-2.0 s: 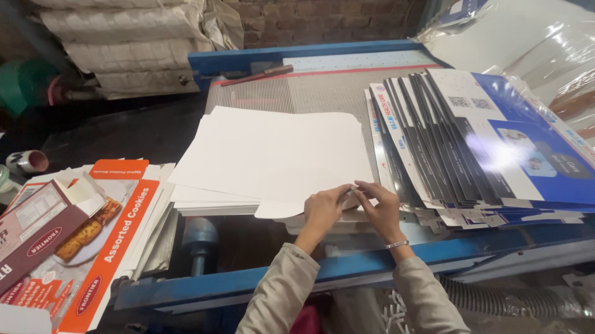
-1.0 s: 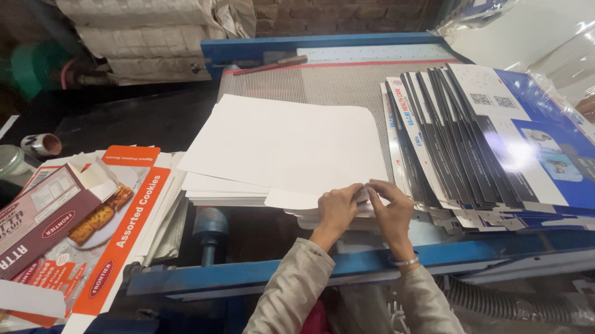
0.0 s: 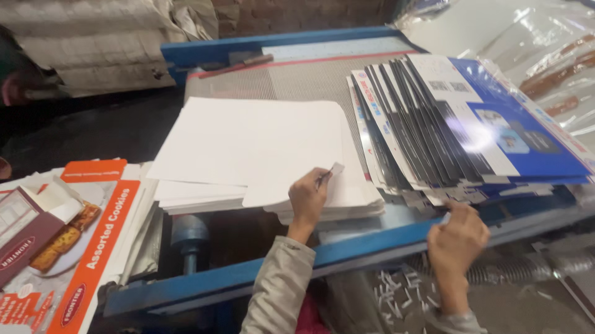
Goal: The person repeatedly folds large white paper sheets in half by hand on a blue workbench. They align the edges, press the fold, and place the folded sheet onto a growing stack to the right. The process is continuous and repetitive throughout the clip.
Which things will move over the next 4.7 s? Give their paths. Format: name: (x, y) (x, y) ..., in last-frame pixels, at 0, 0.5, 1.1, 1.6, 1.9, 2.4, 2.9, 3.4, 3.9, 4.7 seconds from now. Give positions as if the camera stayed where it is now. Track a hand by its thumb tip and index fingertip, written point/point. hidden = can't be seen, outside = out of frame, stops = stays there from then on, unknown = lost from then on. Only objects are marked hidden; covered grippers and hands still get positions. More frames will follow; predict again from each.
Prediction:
large folder sheet, white inside and blue printed outside: (249, 147) (260, 148) (268, 143) (269, 139) (268, 140) (272, 142) (266, 149) (276, 152) (274, 152) (314, 178)
left hand: (329, 174)/(327, 174) (336, 176)/(333, 176) (335, 174)/(335, 152) (335, 171)/(335, 154) (333, 183)/(332, 155) (296, 162)/(289, 143) (335, 186)/(333, 166) (334, 216)/(336, 195) (321, 214)/(335, 201) (295, 193)/(300, 186)
right hand: (439, 224)/(446, 203) (347, 179)/(348, 170) (351, 183)/(354, 183) (346, 179)/(349, 176) (307, 157)/(313, 137) (329, 147)/(332, 139) (329, 195)/(338, 170) (346, 206)/(342, 198) (335, 205)/(342, 208) (497, 131)/(481, 129)

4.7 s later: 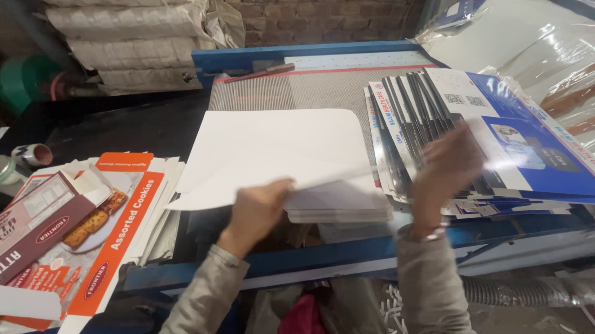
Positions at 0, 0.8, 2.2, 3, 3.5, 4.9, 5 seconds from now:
large folder sheet, white inside and blue printed outside: (302, 176) (511, 123) (494, 133) stops
large folder sheet, white inside and blue printed outside: (274, 144) (274, 144) (272, 149) (271, 139) (262, 139) (258, 145) (253, 143)
left hand: (283, 189)/(287, 183) (400, 91)/(419, 102) (339, 219)/(318, 196) (335, 187)/(337, 180) (336, 190)/(338, 183) (332, 180)/(329, 179) (332, 178)/(328, 178)
right hand: (471, 138)/(459, 137) (503, 237)/(480, 217) (370, 210)/(367, 200) (339, 178)/(337, 171) (339, 184)/(339, 178) (416, 230)/(423, 226) (426, 241)/(434, 237)

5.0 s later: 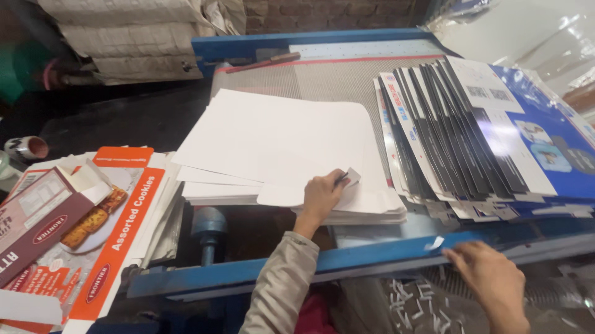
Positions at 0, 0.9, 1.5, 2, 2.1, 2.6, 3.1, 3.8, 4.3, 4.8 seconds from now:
large folder sheet, white inside and blue printed outside: (274, 147) (284, 148) (282, 143) (286, 139) (287, 139) (289, 140) (293, 155) (299, 154) (315, 149) (303, 148)
small white paper strip: (435, 243) (448, 242) stops
left hand: (349, 178)/(343, 177) (297, 178)/(284, 174) (303, 179)/(299, 159) (306, 175)/(299, 157) (322, 174)/(311, 152) (293, 159)/(284, 144) (299, 183)/(293, 169) (356, 209)/(348, 214) (357, 212)/(350, 212) (339, 220)/(345, 215)
right hand: (450, 247)/(457, 243) (370, 186)/(372, 187) (331, 172)/(333, 158) (328, 159)/(336, 137) (331, 155)/(339, 136) (336, 153)/(345, 139) (362, 223)/(358, 215) (358, 220)/(356, 213) (358, 217)/(356, 214) (361, 223)/(358, 219)

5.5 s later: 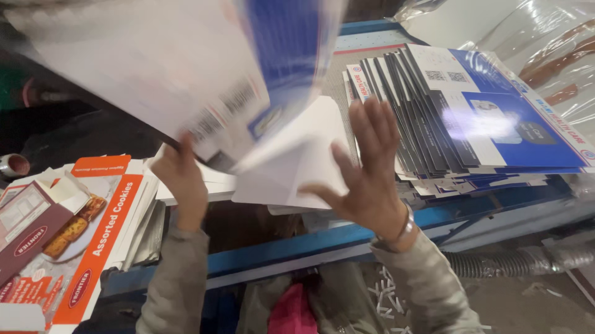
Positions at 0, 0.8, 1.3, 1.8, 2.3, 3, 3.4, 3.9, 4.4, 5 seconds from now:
large folder sheet, white inside and blue printed outside: (200, 60) (495, 61) (486, 111) (466, 111) stops
large folder sheet, white inside and blue printed outside: (284, 162) (239, 145) (237, 151) (242, 144) (246, 138) (242, 133) (241, 137) (236, 137) (233, 140) (230, 150)
left hand: (191, 130)/(192, 141) (343, 153)/(339, 146) (297, 208)/(285, 187) (316, 204)/(305, 185) (311, 176)/(312, 172) (310, 179)/(311, 176) (307, 174)/(307, 174) (304, 177)/(308, 174) (305, 175)/(302, 175) (313, 189)/(309, 187)
right hand: (306, 189)/(325, 152) (473, 154)/(464, 133) (431, 173)/(437, 142) (326, 187)/(325, 182) (317, 173)/(317, 169) (312, 175)/(314, 172) (310, 170)/(308, 162) (305, 171)/(307, 169) (408, 243)/(416, 234) (318, 190)/(319, 185)

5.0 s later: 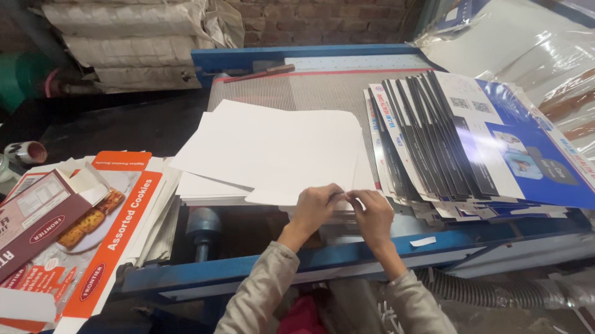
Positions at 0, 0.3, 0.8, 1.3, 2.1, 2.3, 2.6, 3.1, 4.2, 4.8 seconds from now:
large folder sheet, white inside and blue printed outside: (270, 150) (261, 145) (265, 142) (267, 133) (275, 133) (274, 132) (271, 130) (284, 140) (294, 142) (294, 138)
left hand: (345, 196)/(340, 193) (335, 180)/(332, 176) (293, 171)/(271, 153) (308, 174)/(305, 158) (310, 176)/(309, 160) (309, 176)/(308, 161) (307, 175)/(308, 159) (305, 186)/(302, 168) (342, 193)/(333, 200) (344, 201)/(335, 204)
right hand: (349, 198)/(350, 193) (338, 190)/(342, 185) (351, 174)/(355, 175) (339, 163)/(339, 145) (341, 137)/(339, 134) (350, 126)/(352, 118) (312, 148)/(321, 121) (332, 205)/(337, 175) (342, 203)/(344, 201) (344, 208)/(347, 202)

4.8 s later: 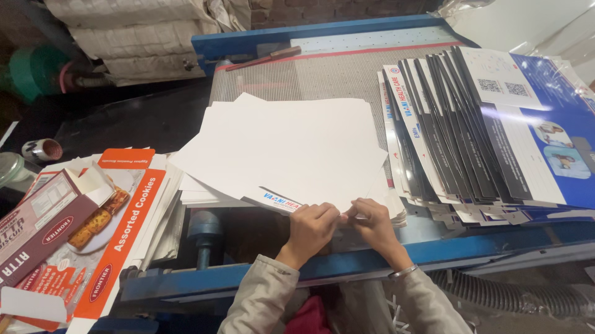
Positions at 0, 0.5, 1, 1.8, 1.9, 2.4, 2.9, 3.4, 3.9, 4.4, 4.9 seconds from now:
large folder sheet, white inside and blue printed outside: (281, 153) (285, 149) (289, 156) (338, 59) (444, 83) outside (529, 129) stops
large folder sheet, white inside and blue printed outside: (200, 188) (200, 188) (200, 188) (200, 188) (200, 188) (200, 188) (200, 188) (272, 154) (266, 153) (264, 150) (265, 155)
left hand: (344, 214)/(334, 217) (340, 212)/(330, 216) (306, 211)/(311, 204) (214, 78)/(221, 64) (257, 72)/(270, 62) (372, 225)/(361, 183) (345, 222)/(333, 193) (345, 221)/(334, 199) (326, 197)/(325, 192) (332, 203)/(326, 198) (327, 197)/(328, 193)
right hand: (346, 218)/(349, 211) (345, 218)/(347, 214) (345, 213)/(349, 212) (389, 221)/(350, 219) (426, 216)/(400, 212) (587, 194)/(575, 170) (477, 209)/(469, 174) (376, 191)/(377, 187) (327, 193)/(326, 186) (328, 196)/(329, 191) (327, 195)/(325, 188)

